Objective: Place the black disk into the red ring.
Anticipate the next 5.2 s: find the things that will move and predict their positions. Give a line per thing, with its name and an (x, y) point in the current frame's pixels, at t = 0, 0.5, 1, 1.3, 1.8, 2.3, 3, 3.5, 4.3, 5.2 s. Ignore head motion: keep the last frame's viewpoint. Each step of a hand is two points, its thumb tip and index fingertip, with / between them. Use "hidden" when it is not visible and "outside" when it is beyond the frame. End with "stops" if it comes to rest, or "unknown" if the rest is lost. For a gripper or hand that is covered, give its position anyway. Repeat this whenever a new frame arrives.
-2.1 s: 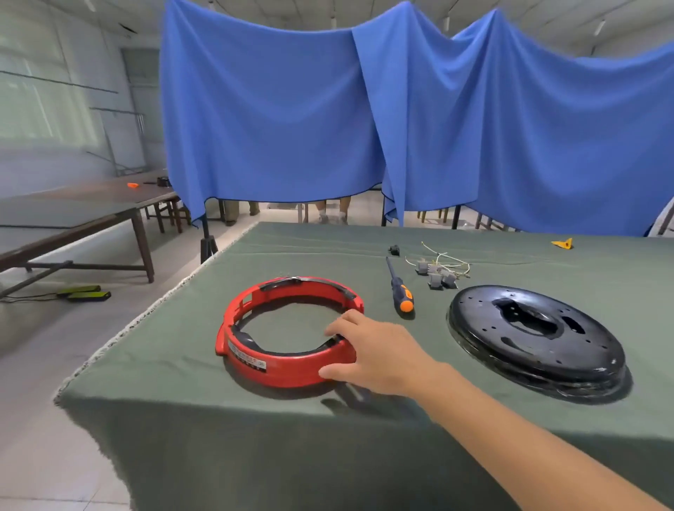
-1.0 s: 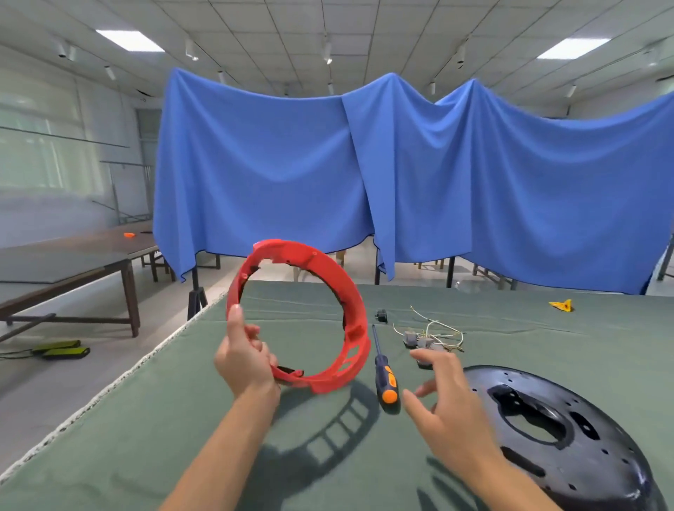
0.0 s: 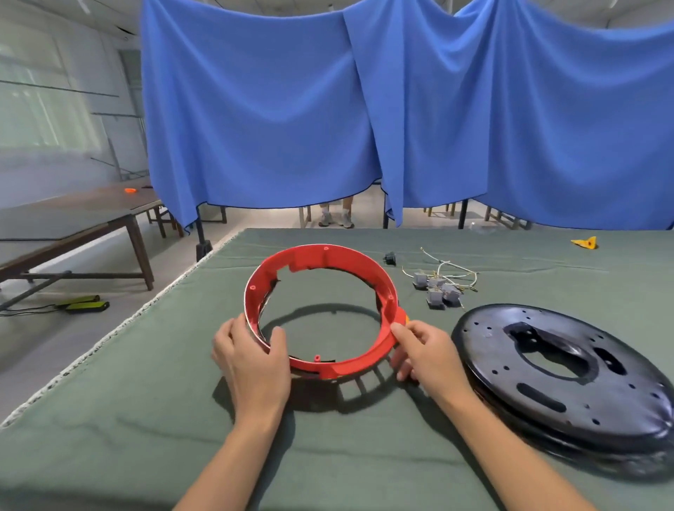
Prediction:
red plastic ring: (323, 311) (307, 326) (305, 327) (305, 327) (305, 327) (305, 327) (305, 327) (315, 323) (329, 337) (323, 334)
black metal disk with holes: (563, 371) (560, 370) (511, 317) (447, 253) (463, 253) (405, 295) (398, 269) (384, 271) (366, 298) (352, 308)
left hand: (273, 331)/(255, 319) (344, 365)/(336, 367) (336, 377)/(335, 372) (340, 389)/(341, 377) (334, 322)/(345, 339) (303, 262)/(315, 267) (233, 302)/(239, 294) (243, 323)/(254, 301) (268, 300)/(281, 291) (259, 277)/(274, 290)
right hand: (392, 326)/(394, 346) (444, 366)/(475, 333) (419, 334)/(449, 294) (435, 234)/(445, 204) (588, 213)/(526, 201) (467, 291)/(461, 298) (445, 284)/(439, 283) (436, 292)/(431, 284) (416, 300)/(416, 288) (409, 282)/(408, 266)

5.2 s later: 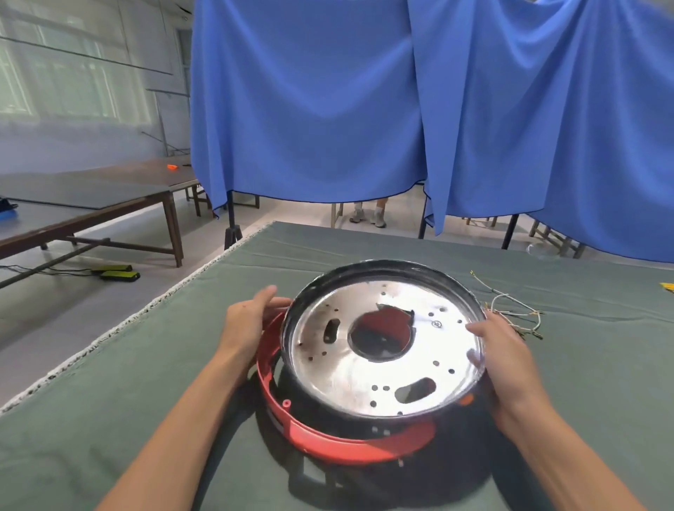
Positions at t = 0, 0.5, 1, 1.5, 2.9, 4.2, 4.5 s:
black metal disk with holes: (383, 338) (370, 341) (346, 352) (358, 361) (366, 301) (342, 304) (341, 324)
left hand: (280, 291)/(295, 308) (279, 314)/(286, 294) (255, 333)/(268, 326) (261, 341)/(283, 322) (272, 293)/(281, 285) (254, 250)/(255, 244) (263, 239)/(261, 249)
right hand: (464, 323)/(465, 304) (460, 337)/(459, 339) (431, 344)/(433, 356) (414, 315)/(420, 326) (459, 287)/(451, 281) (433, 285)/(415, 302) (428, 267)/(419, 297)

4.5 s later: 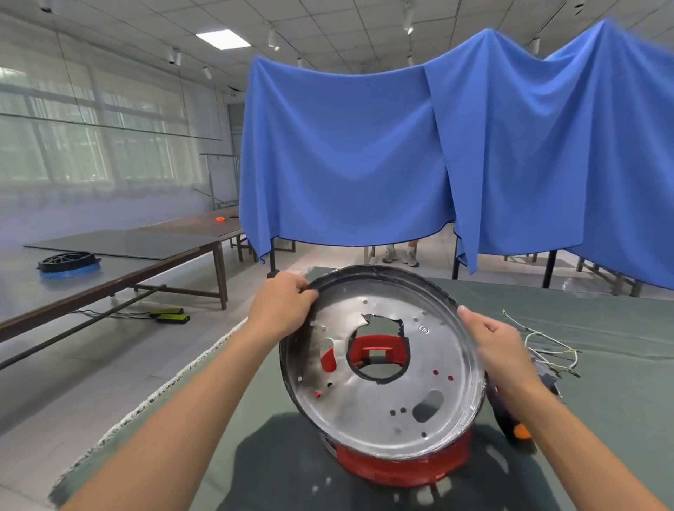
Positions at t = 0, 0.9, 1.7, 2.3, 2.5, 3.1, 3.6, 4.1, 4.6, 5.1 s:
red plastic ring: (392, 411) (392, 411) (400, 392) (399, 358) (399, 358) (399, 356) (409, 355) (408, 356) (403, 360) (408, 360)
black metal disk with holes: (381, 358) (401, 390) (402, 368) (399, 348) (400, 347) (400, 347) (414, 344) (410, 345) (404, 349) (413, 348)
left hand: (315, 287)/(313, 295) (322, 345)/(318, 360) (328, 337)/(329, 336) (328, 296)/(338, 284) (330, 297)/(337, 284) (336, 285)/(338, 287) (335, 295)/(346, 275) (332, 297)/(351, 285) (323, 303)/(350, 293) (332, 298)/(335, 276)
right hand: (455, 307)/(449, 334) (474, 362)/(471, 361) (482, 358)/(470, 344) (479, 317)/(474, 321) (482, 322)/(476, 326) (482, 332)/(479, 329) (496, 334)/(495, 333) (494, 329)/(491, 331) (486, 333)/(486, 331) (495, 328)/(493, 332)

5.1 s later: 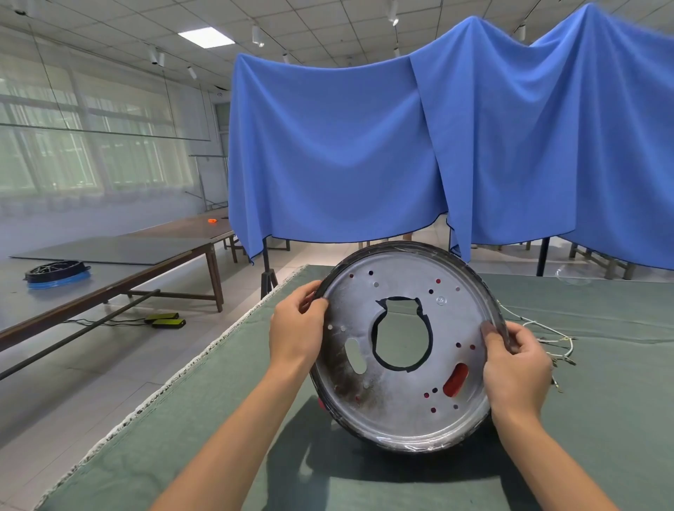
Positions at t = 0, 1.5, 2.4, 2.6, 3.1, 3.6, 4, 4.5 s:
red plastic ring: (398, 358) (393, 345) (402, 352) (401, 352) (399, 353) (401, 352) stops
left hand: (320, 297)/(323, 275) (329, 320)/(322, 281) (315, 294)/(321, 285) (315, 292)/(321, 290) (317, 290)/(321, 295) (320, 289)/(323, 296) stops

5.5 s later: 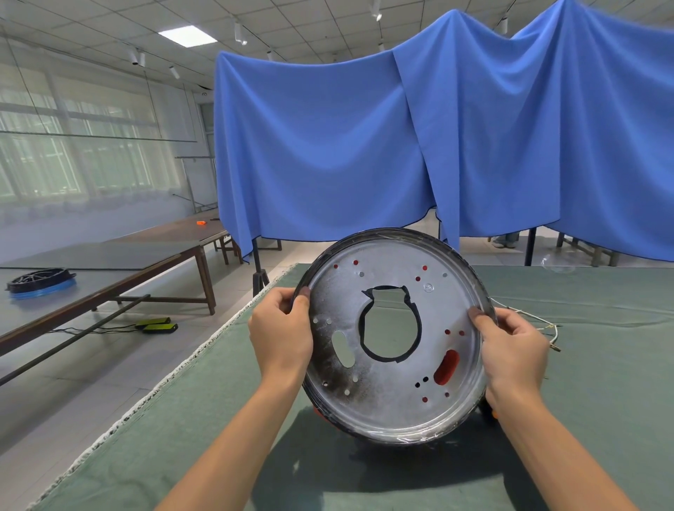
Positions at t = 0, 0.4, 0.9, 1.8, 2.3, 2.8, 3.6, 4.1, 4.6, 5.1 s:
red plastic ring: (389, 347) (389, 349) (387, 346) (386, 350) (387, 349) (385, 347) (378, 350) (378, 349) (380, 350) (352, 352)
black metal disk with holes: (394, 333) (394, 336) (391, 334) (389, 339) (390, 338) (388, 336) (379, 339) (380, 338) (390, 332) (449, 294)
left hand: (303, 286)/(309, 299) (305, 289)/(311, 292) (301, 285)/(309, 297) (304, 278)/(308, 305) (304, 278)/(302, 308) (301, 281)/(298, 312) (295, 285)/(296, 315) (295, 288)/(298, 318) (300, 284)/(313, 288) (278, 320)/(284, 311)
right hand: (475, 306)/(474, 307) (474, 309)/(474, 311) (471, 307)/(467, 310) (464, 311)/(453, 319) (468, 306)/(456, 315) (466, 299)/(456, 315) (452, 302)/(448, 315) (453, 294)/(450, 317) (469, 294)/(456, 317) (509, 323)/(506, 326)

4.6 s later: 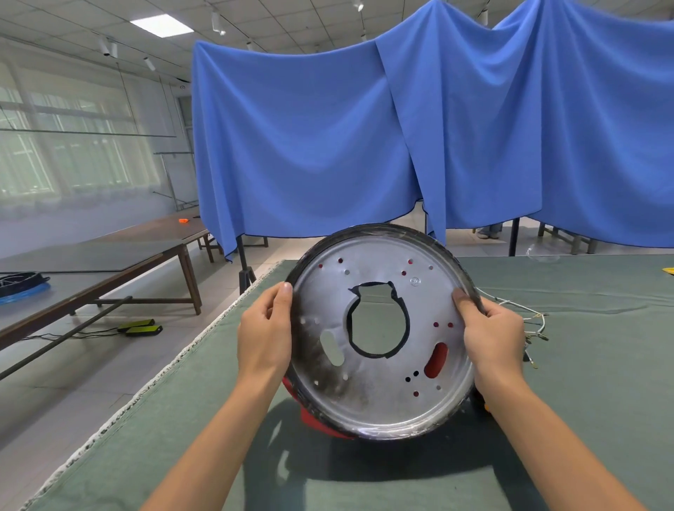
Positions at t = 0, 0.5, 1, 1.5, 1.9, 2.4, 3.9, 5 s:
red plastic ring: (371, 348) (341, 350) (344, 364) (343, 361) (349, 367) (370, 425) (362, 425) (358, 369)
black metal disk with holes: (380, 329) (439, 287) (368, 339) (369, 311) (363, 322) (362, 340) (359, 394) (363, 362)
left hand: (286, 282)/(300, 285) (264, 320)/(270, 310) (272, 329)/(284, 321) (271, 332)/(287, 321) (279, 333)/(300, 328) (302, 339)/(313, 353) (278, 308)/(269, 333) (293, 312)/(304, 288)
right hand: (459, 286)/(447, 311) (499, 315)/(496, 317) (437, 317)/(444, 299) (443, 294)/(431, 299) (446, 293)/(429, 303) (434, 289)/(420, 295) (413, 310)/(439, 336) (429, 298)/(437, 318)

